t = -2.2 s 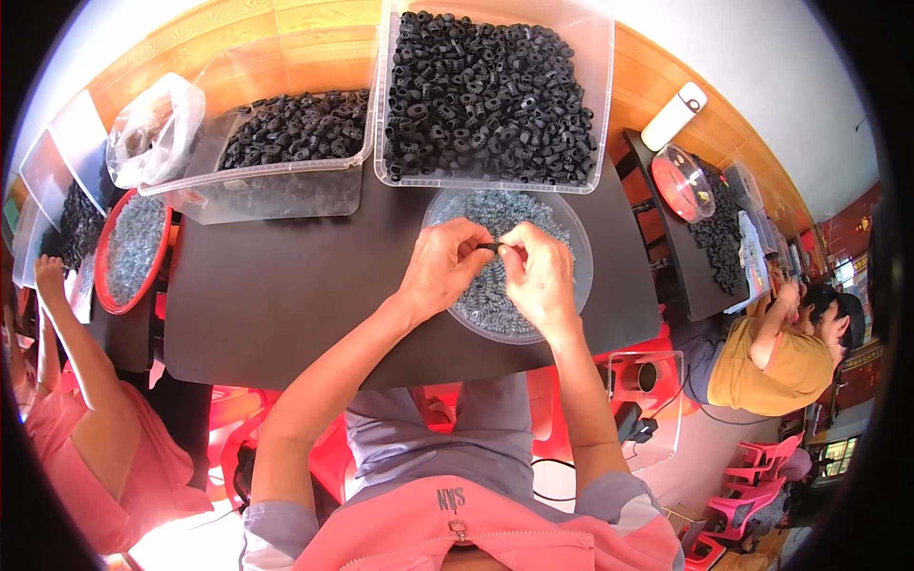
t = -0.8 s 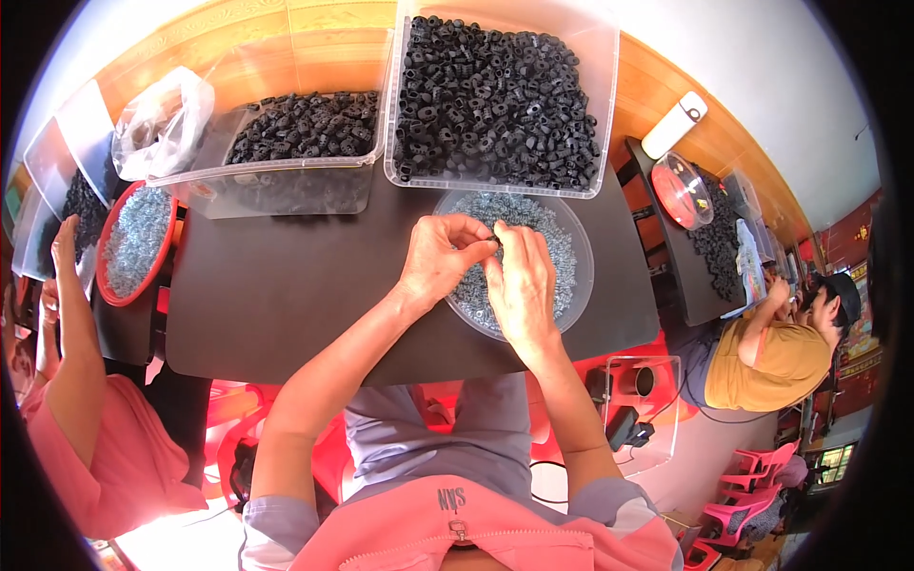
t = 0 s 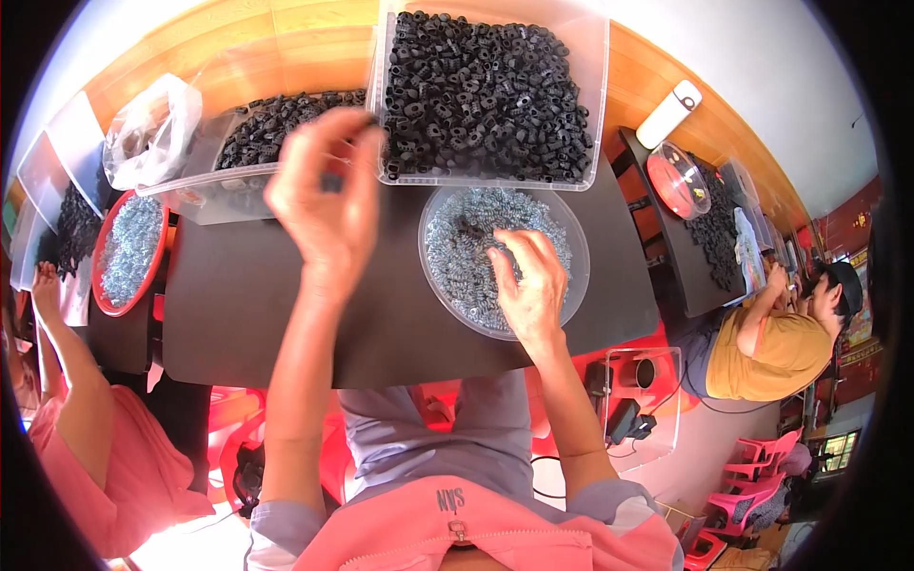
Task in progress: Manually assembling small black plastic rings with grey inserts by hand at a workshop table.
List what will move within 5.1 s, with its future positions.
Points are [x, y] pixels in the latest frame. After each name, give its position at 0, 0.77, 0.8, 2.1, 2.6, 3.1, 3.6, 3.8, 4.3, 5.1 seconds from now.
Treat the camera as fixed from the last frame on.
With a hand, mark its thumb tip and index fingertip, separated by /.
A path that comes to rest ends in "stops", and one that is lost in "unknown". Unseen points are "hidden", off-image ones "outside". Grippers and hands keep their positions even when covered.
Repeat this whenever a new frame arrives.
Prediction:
black plastic ring: [464, 226] [464, 226] [464, 226] [473, 225] [487, 242] [494, 250] [491, 247] [491, 253] [488, 240] [482, 235]
left hand: [374, 133]/[364, 118] [473, 237]/[475, 224] [473, 237]/[475, 225] [471, 228]/[473, 220] [476, 237]/[483, 225] [487, 255]/[487, 242] [485, 254]/[482, 241] [488, 257]/[486, 246] [483, 243]/[492, 234] [479, 236]/[488, 230]
right hand: [497, 252]/[504, 232] [532, 258]/[530, 250] [533, 257]/[531, 250] [497, 266]/[500, 257] [497, 252]/[505, 245] [504, 253]/[516, 246] [504, 252]/[511, 244] [504, 256]/[507, 248] [514, 113]/[520, 110] [552, 166]/[539, 159]

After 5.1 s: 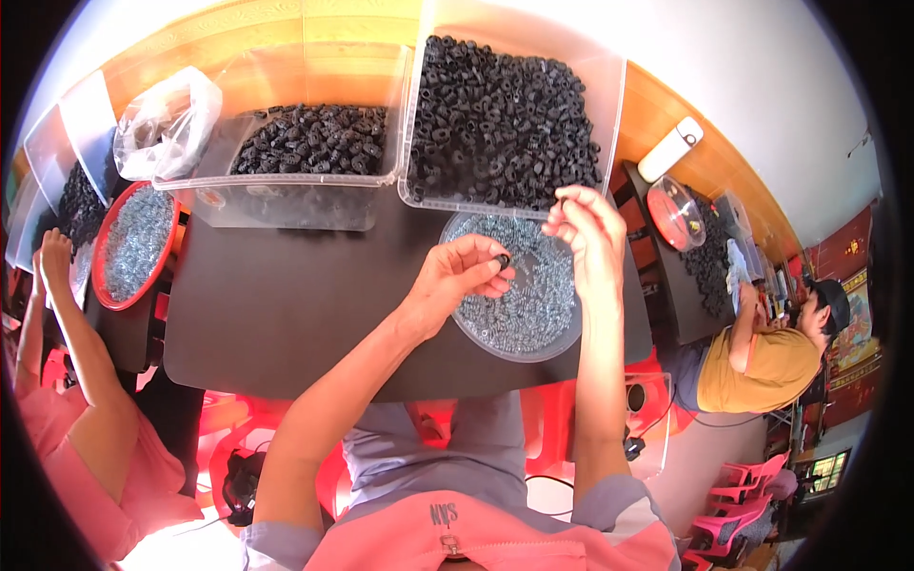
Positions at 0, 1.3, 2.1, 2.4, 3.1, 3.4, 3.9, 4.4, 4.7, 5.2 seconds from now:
black plastic ring: [561, 204] [505, 275] hidden hidden hidden hidden hidden hidden hidden hidden
black plastic ring: hidden hidden [477, 248] [477, 248] [477, 248] [477, 248] [488, 237] [504, 263] [508, 274] [500, 266]
small grey spring insert: hidden hidden hidden hidden hidden hidden hidden [525, 263] [517, 264] [583, 238]
left hand: [499, 262]/[507, 257] [497, 280]/[502, 273] [496, 279]/[493, 279] [499, 279]/[498, 279] [385, 164]/[388, 136] [470, 253]/[473, 242] [472, 253]/[479, 250] [496, 262]/[503, 257] [500, 278]/[506, 262] [493, 278]/[498, 257]
right hand: [570, 200]/[558, 193] [517, 272]/[518, 270] [498, 286]/[503, 258] [499, 289]/[504, 266] [574, 282]/[578, 274] [556, 287]/[558, 280] [531, 270]/[533, 265] [526, 268]/[532, 262] [519, 272]/[523, 262] [576, 254]/[575, 244]

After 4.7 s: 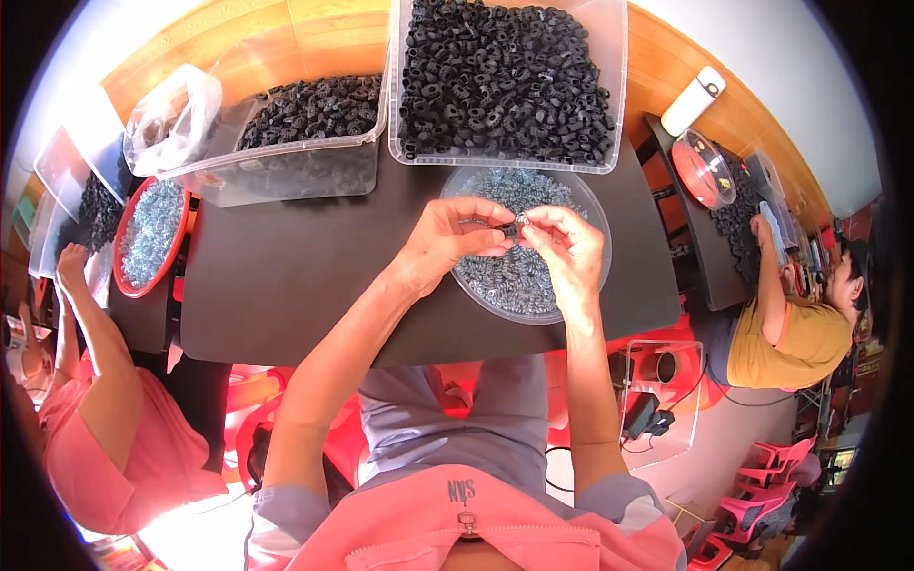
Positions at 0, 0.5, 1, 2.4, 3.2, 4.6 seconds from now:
small grey spring insert: [521, 218] [589, 186] hidden hidden hidden hidden
right hand: [524, 227]/[528, 216] [584, 204]/[582, 193] [555, 230]/[551, 223] [518, 228]/[519, 216] [546, 105]/[537, 101] [531, 226]/[526, 214]

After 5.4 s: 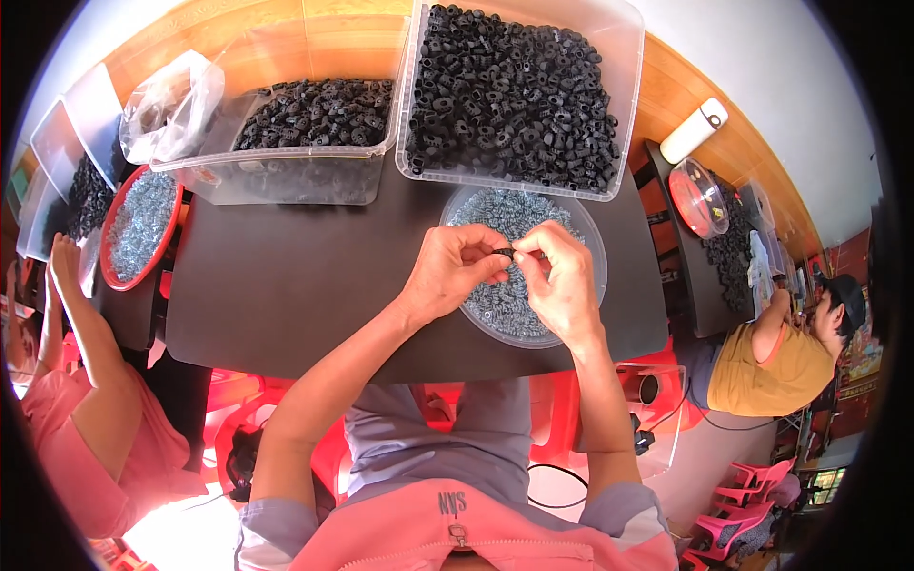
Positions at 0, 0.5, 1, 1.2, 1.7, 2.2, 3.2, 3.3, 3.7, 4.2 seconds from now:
right hand: [521, 251]/[525, 249] [506, 270]/[498, 253] [496, 253]/[508, 247] [501, 252]/[506, 245] [532, 244]/[524, 233] [529, 253]/[526, 240] [518, 258]/[522, 254] [516, 261]/[519, 253] [499, 275]/[511, 246] [502, 270]/[509, 246]

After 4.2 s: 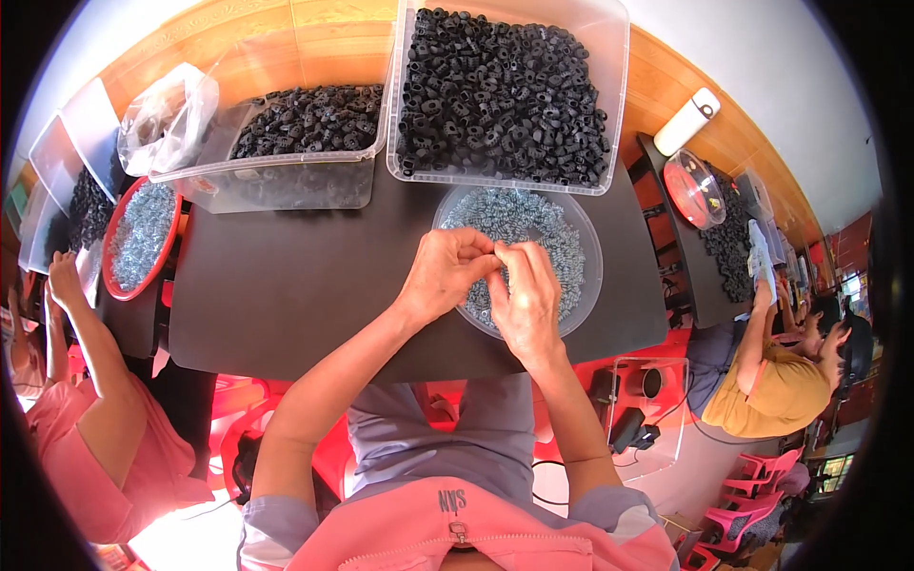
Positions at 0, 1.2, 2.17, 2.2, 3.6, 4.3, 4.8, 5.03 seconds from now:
black plastic ring: hidden hidden [464, 221] [459, 218] [471, 243] stops
small grey spring insert: hidden hidden hidden hidden hidden [530, 234] [529, 240] [513, 253]
left hand: [496, 258]/[493, 259] [504, 174]/[508, 155] [465, 230]/[461, 218] [461, 229]/[457, 219] [468, 247]/[470, 238] [468, 245]/[477, 232] [469, 251]/[481, 238] [470, 250]/[477, 226]
right hand: [496, 267]/[500, 243] [535, 250]/[537, 237] [560, 232]/[568, 226] [575, 227]/[584, 221] [534, 259]/[540, 255] [534, 237]/[528, 236] [530, 243]/[528, 243] [519, 254]/[515, 248]

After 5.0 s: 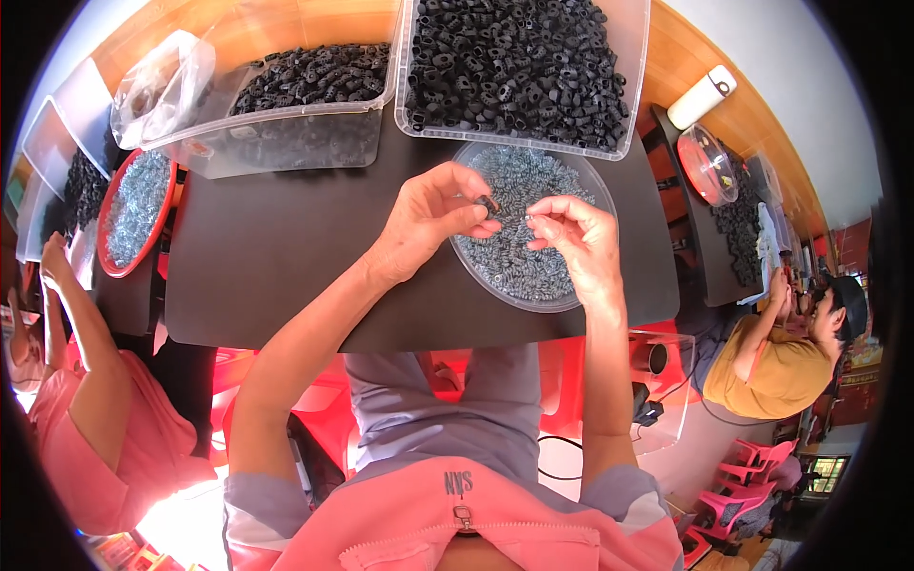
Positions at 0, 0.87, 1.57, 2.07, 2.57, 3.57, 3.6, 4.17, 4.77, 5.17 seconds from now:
black plastic ring: [487, 206] [490, 220] [493, 218] [493, 219] [492, 218] [500, 232] [502, 232] [498, 229] [491, 235] [486, 223]
left hand: [484, 210]/[492, 185] [488, 228]/[493, 214] [489, 226]/[492, 211] [491, 227]/[495, 213] [492, 225]/[493, 213] [494, 238]/[499, 223] [495, 238]/[500, 223] [493, 235]/[501, 223] [492, 238]/[495, 237] [489, 230]/[485, 227]
right hand: [535, 217]/[531, 210] [501, 225]/[505, 214] [545, 52]/[542, 51] [531, 58]/[528, 48] [530, 57]/[527, 48] [518, 232]/[512, 218] [519, 231]/[512, 216] [523, 231]/[518, 218] [514, 235]/[511, 228] [505, 229]/[502, 216]

